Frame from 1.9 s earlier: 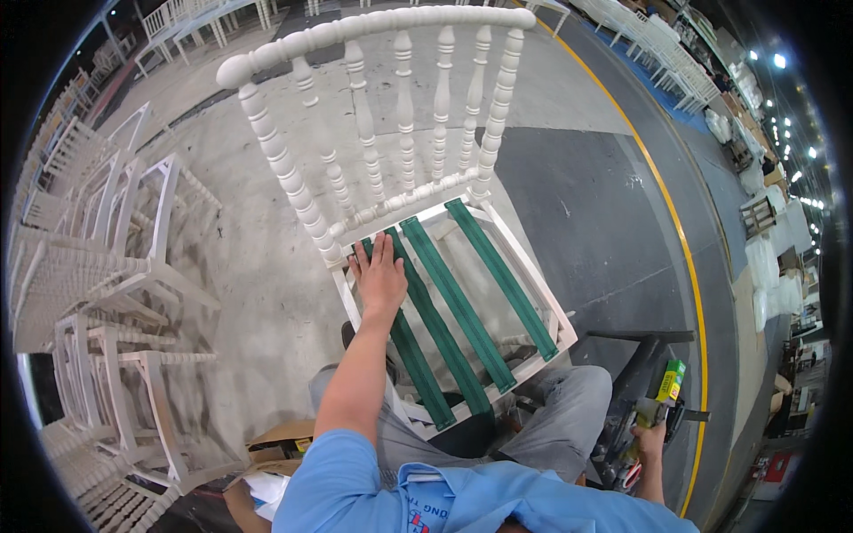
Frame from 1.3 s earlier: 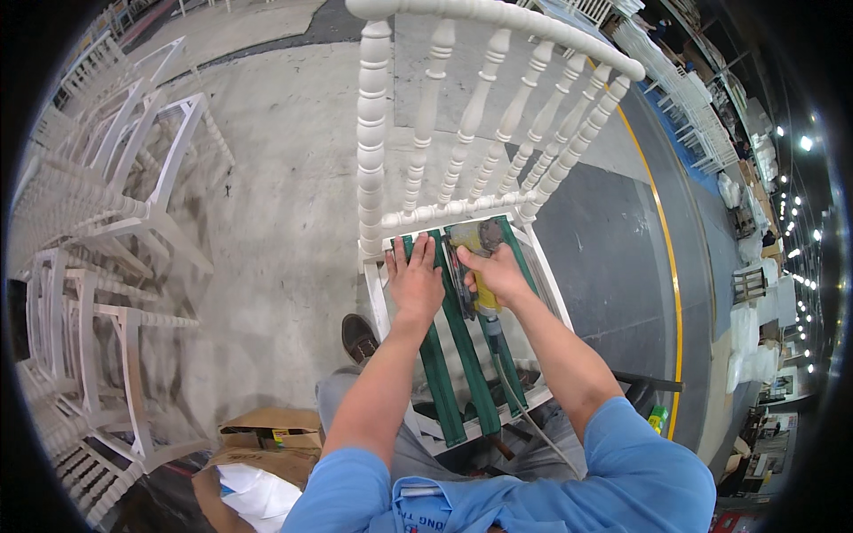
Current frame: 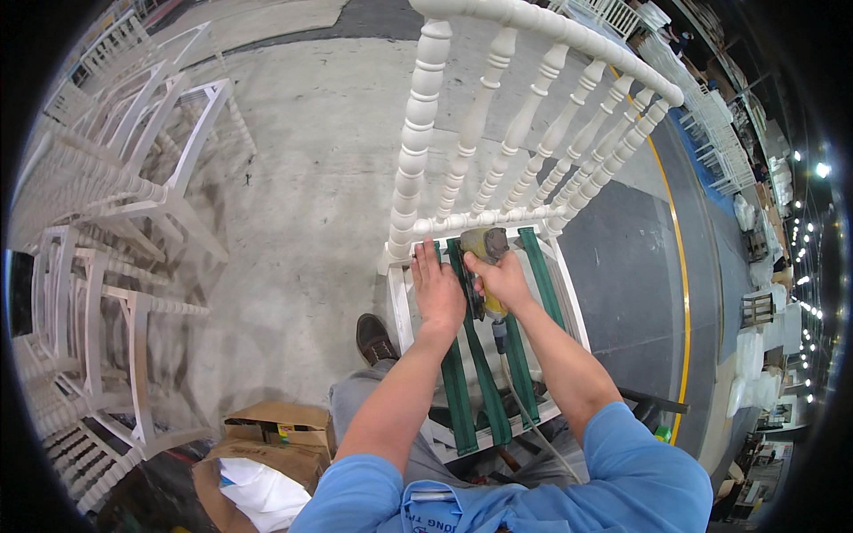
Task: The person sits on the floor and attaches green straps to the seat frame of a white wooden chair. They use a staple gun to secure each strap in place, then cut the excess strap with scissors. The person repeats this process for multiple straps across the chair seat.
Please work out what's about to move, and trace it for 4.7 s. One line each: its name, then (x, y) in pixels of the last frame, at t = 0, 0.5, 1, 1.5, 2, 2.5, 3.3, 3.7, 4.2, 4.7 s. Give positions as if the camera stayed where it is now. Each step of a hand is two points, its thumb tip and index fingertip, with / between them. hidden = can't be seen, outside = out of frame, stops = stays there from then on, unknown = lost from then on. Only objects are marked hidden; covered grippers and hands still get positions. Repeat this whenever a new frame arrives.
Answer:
yellow pneumatic staple gun: (486, 266) (483, 268) (493, 265) (675, 379) (641, 505) (621, 465) (614, 481) stops
green webbing strap: (480, 357) (479, 358) (483, 358) (482, 350) (485, 350) (473, 356) (493, 350) (473, 330) (465, 312) (461, 307)
left hand: (453, 275)/(444, 267) (455, 273)/(446, 266) (455, 276)/(447, 268) (469, 256)/(465, 255) (487, 288)/(502, 298) (487, 421)/(497, 425) (496, 408)/(505, 408) (485, 432)/(477, 423) (489, 405)/(501, 374) (486, 407)/(499, 375)
right hand: (464, 253)/(468, 262) (461, 256)/(466, 265) (472, 255)/(477, 264) (660, 370)/(661, 367) (639, 486)/(636, 487) (618, 465)/(626, 462) (516, 421)/(512, 418) (474, 411)/(474, 406) (485, 399)/(476, 406) (473, 360)/(448, 361)

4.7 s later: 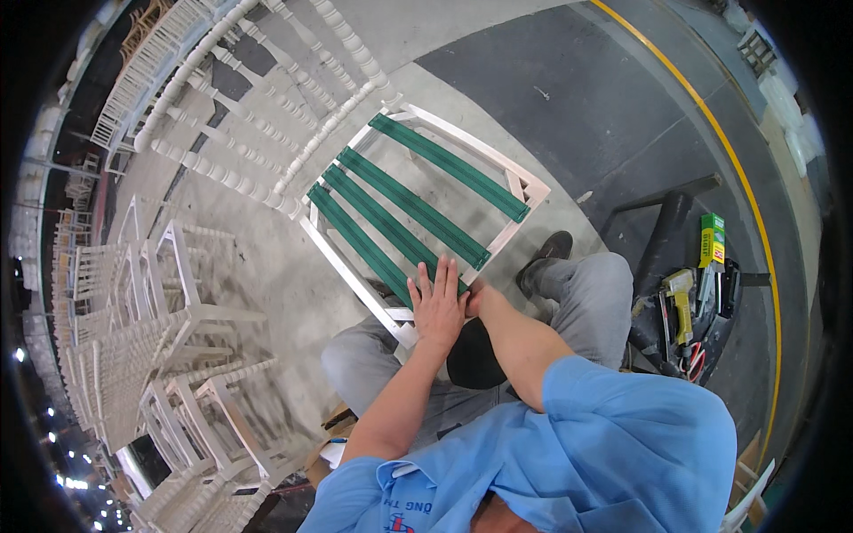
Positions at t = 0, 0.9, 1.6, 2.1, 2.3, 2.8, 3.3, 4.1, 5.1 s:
yellow pneumatic staple gun: (680, 301) (680, 301) (680, 301) (685, 297) (681, 295) (641, 299) (492, 288) (484, 299) (488, 288)
green webbing strap: (389, 227) (394, 258) (404, 242) (397, 232) (390, 232) (414, 221) (410, 215) (419, 210) (398, 215)
left hand: (467, 293)/(451, 259) (462, 310)/(470, 309) (446, 278)/(457, 273) (458, 268)/(462, 268) (447, 273)/(451, 270) (459, 267)/(464, 272) (452, 266)/(462, 275) (464, 265)/(482, 261) (429, 261)/(444, 261)
right hand: (448, 258)/(428, 274) (453, 262)/(438, 276) (462, 261)/(451, 276) (689, 299)/(695, 293) (678, 307)/(688, 295) (629, 293)/(632, 265) (472, 295)/(481, 287) (470, 309)/(481, 294) (475, 289)/(488, 282)

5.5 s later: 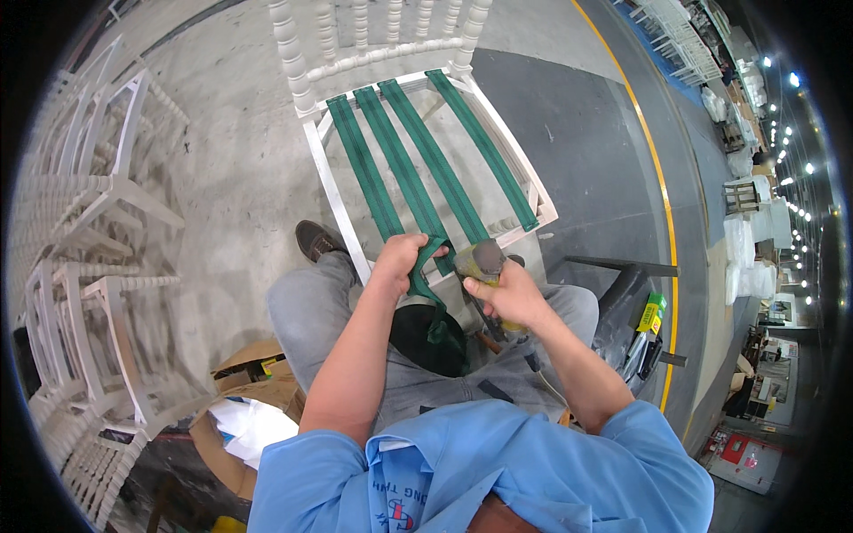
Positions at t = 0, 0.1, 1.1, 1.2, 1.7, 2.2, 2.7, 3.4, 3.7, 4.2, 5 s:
yellow pneumatic staple gun: (488, 280) (484, 280) (639, 364) (625, 367) stops
red-handled scissors: hidden hidden hidden (631, 407) (617, 403) (647, 344) (533, 268) (666, 327) (632, 399) (656, 409) (656, 409)
green webbing strap: (403, 171) (400, 171) (435, 190) (438, 195) (444, 192) (439, 190) (453, 183) (441, 200) stops
long green webbing strap: hidden hidden hidden hidden hidden hidden hidden (451, 246) (458, 256) (472, 288) (497, 129)
left hand: (427, 234)/(439, 239) (425, 232)/(438, 238) (442, 287)/(427, 261) (441, 286)/(425, 260) (449, 275)/(434, 271) (415, 249)/(424, 257) (430, 257)/(436, 262) (464, 243)/(451, 233) (465, 255)/(455, 247) (466, 261)/(467, 267) (626, 15)/(621, 5)
right hand: (466, 282)/(472, 270) (463, 284)/(470, 272) (633, 344)/(621, 348) (622, 344)/(607, 349) (598, 401)/(621, 394) (613, 340)/(629, 319) (497, 273)/(487, 249) (620, 307)/(631, 300) (619, 391)/(627, 393) (604, 316)/(607, 303) (453, 296)/(436, 274)

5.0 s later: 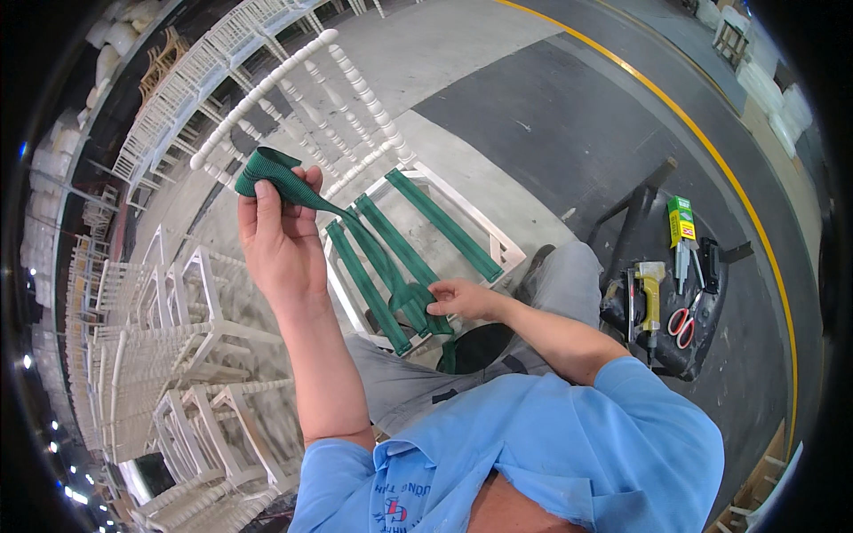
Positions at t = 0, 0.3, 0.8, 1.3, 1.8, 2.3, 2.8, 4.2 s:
long green webbing strap: (333, 213) (431, 271) (406, 296) (405, 289) (425, 289) (455, 285) (449, 291) (426, 273)
left hand: (258, 185)/(266, 167) (403, 361)/(422, 346) (335, 227)/(349, 216) (368, 268)/(397, 254) (408, 281)/(445, 274) (421, 269)/(427, 267) (422, 274)/(425, 274) (398, 216)/(382, 202)
right hand: (426, 308)/(418, 300) (491, 216)/(492, 229) (479, 353)/(481, 347) (466, 332)/(446, 317) (443, 258)/(437, 275) (456, 270)/(458, 271) (449, 268)/(443, 259) (387, 201)/(390, 199)

